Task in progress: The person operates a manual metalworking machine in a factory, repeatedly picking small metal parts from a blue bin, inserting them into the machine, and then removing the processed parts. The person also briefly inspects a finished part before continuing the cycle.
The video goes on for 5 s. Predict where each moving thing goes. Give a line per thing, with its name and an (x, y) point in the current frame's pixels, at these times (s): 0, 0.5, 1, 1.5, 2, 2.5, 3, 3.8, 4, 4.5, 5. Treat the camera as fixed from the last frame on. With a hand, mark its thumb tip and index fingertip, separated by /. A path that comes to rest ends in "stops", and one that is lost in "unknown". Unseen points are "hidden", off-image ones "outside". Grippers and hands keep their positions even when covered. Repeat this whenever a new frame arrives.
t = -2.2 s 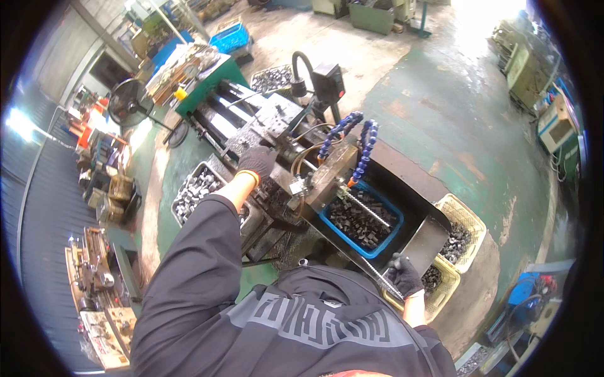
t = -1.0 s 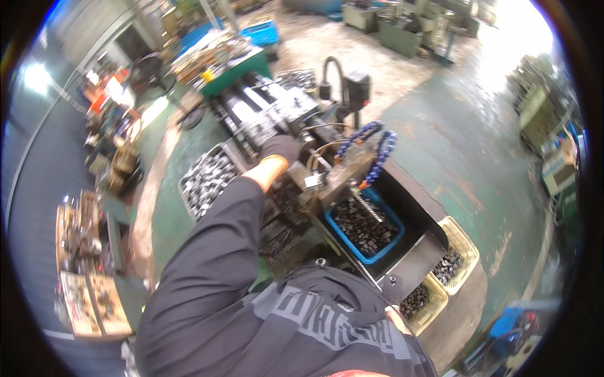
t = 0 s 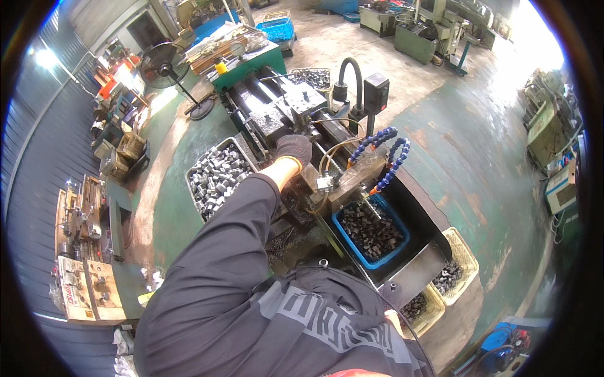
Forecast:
small metal sleeve part: (393, 287) (392, 287) (389, 286) (392, 285) (386, 280) (388, 281) (389, 282) (386, 285) (384, 269) (301, 197) (261, 205)
left hand: (306, 146)/(301, 150) (304, 147)/(299, 150) (306, 144)/(301, 146) (302, 135)/(294, 134) (312, 138)/(304, 135) (315, 144)/(305, 139) (314, 144)/(305, 141) (267, 113)/(267, 107) (291, 129)/(296, 116) (305, 185)/(313, 194) (265, 191)/(272, 201)
right hand: (387, 281)/(391, 284) (388, 282)/(393, 283) (387, 282)/(390, 285) (389, 281)/(392, 285) (381, 274)/(385, 278) (383, 277)/(386, 283) (383, 277)/(387, 284) (382, 279)/(386, 285) (377, 263)/(385, 266) (352, 228)/(361, 224) (360, 239)/(359, 241)

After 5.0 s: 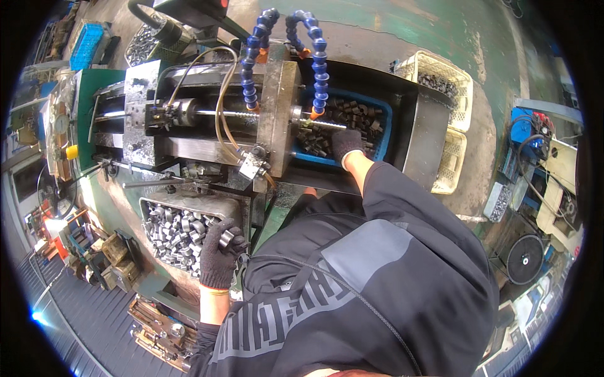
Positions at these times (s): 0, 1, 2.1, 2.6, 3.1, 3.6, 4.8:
long toothed steel broach rod: (247, 115) (247, 115) (395, 184) (395, 161) (353, 128) (337, 125) (320, 126)
small metal sleeve part: (226, 238) (252, 159) (302, 149) (378, 149) (324, 119) (301, 115) (302, 118)
left hand: (214, 226)/(229, 222) (260, 171)/(255, 141) (291, 147)/(308, 142) (325, 170)/(325, 158) (249, 169)/(230, 149) (268, 146)/(253, 133) (192, 157)/(191, 149)
right hand: (337, 140)/(337, 140) (389, 144)/(398, 125) (411, 188)/(412, 180) (396, 164)/(399, 161) (345, 132)/(348, 120) (317, 121)/(312, 113) (315, 136)/(316, 124)

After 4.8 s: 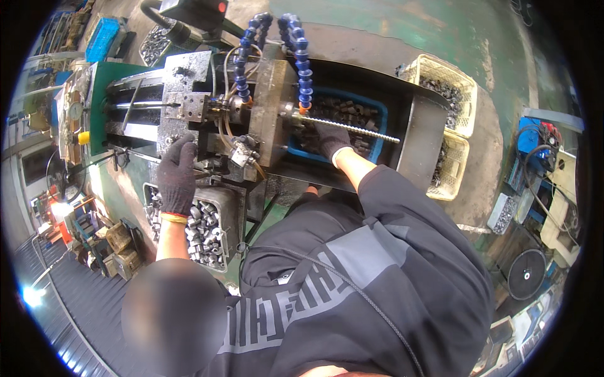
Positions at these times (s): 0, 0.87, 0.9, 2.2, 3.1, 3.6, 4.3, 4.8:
small metal sleeve part: hidden (313, 131) (316, 134) (454, 131) (546, 108) (399, 165) (395, 174) (397, 170)
left hand: (191, 144)/(192, 137) (194, 144)/(197, 138) (193, 144)/(195, 138) (184, 127)/(176, 134) (187, 122)/(181, 131) (189, 124)/(183, 135) (192, 126)/(187, 135) (194, 127)/(188, 136)
right hand: (313, 135)/(315, 123) (309, 138)/(313, 134) (312, 138)/(316, 136) (474, 123)/(447, 115) (556, 104)/(552, 62) (394, 164)/(395, 162) (391, 176)/(394, 173) (388, 178)/(393, 170)

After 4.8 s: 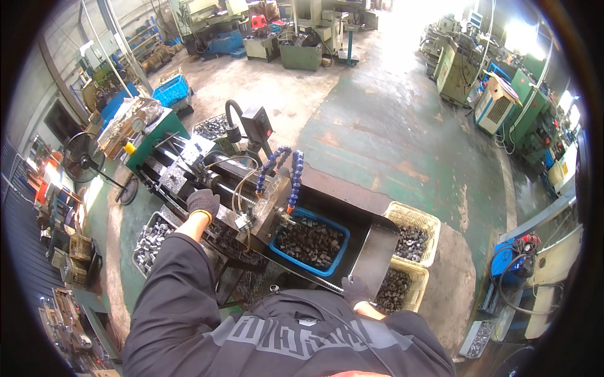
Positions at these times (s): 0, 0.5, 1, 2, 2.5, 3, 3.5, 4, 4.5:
small metal sleeve part: (350, 279) (350, 279) (350, 279) (355, 280) (361, 280) (273, 242) (213, 257) (212, 243) (224, 242)
left hand: (217, 195)/(208, 200) (217, 196)/(210, 200) (218, 196)/(210, 200) (208, 190)/(204, 192) (180, 182)/(183, 176) (265, 244)/(272, 238) (211, 248)/(218, 250) (219, 244)/(221, 243) (248, 228)/(258, 207)
right hand: (341, 282)/(347, 281) (345, 282)/(347, 281) (342, 281)/(348, 280) (347, 279)/(354, 281) (356, 284)/(363, 283) (266, 248)/(279, 227) (299, 249)/(301, 238) (292, 243)/(296, 241) (384, 278)/(388, 281)

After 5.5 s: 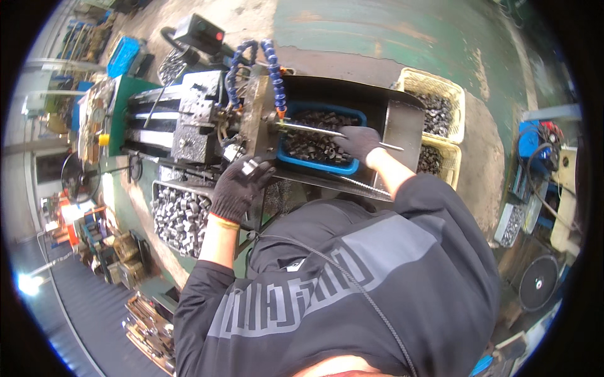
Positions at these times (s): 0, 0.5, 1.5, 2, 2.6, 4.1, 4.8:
long toothed steel broach rod: (332, 134) (356, 170) (323, 131) (314, 131) (297, 125) stops
small metal sleeve part: (250, 167) (275, 147) (298, 124) (284, 123) stops
left hand: (240, 162)/(251, 159) (265, 141)/(274, 142) (228, 163)/(217, 149) (246, 141)/(240, 129) (179, 151)/(182, 150) (178, 138)/(177, 145) (193, 134)/(182, 124)
right hand: (336, 138)/(344, 138) (383, 182)/(388, 177) (324, 135)/(329, 128) (299, 126)/(293, 122) (351, 160)/(353, 147) (356, 169)/(358, 174) (355, 180)/(371, 159)

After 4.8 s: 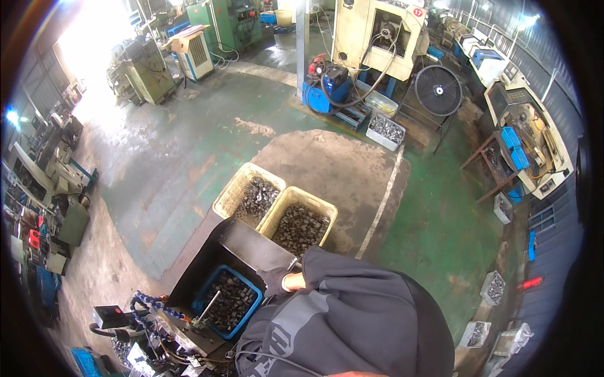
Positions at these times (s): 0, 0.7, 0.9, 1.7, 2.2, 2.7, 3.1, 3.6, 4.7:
left hand: (172, 374)/(163, 375) (169, 363)/(174, 365) (175, 366)/(178, 370) (183, 364)/(168, 362) (182, 364)/(178, 366) (181, 364)/(180, 367) (180, 366)/(176, 366) (177, 366)/(175, 368) (175, 368)/(174, 368)
right hand: (268, 295)/(259, 274) (269, 278)/(273, 270) (267, 277)/(272, 269) (265, 274)/(271, 267) (268, 272)/(274, 265) (267, 273)/(274, 264) (268, 275)/(274, 266) stops

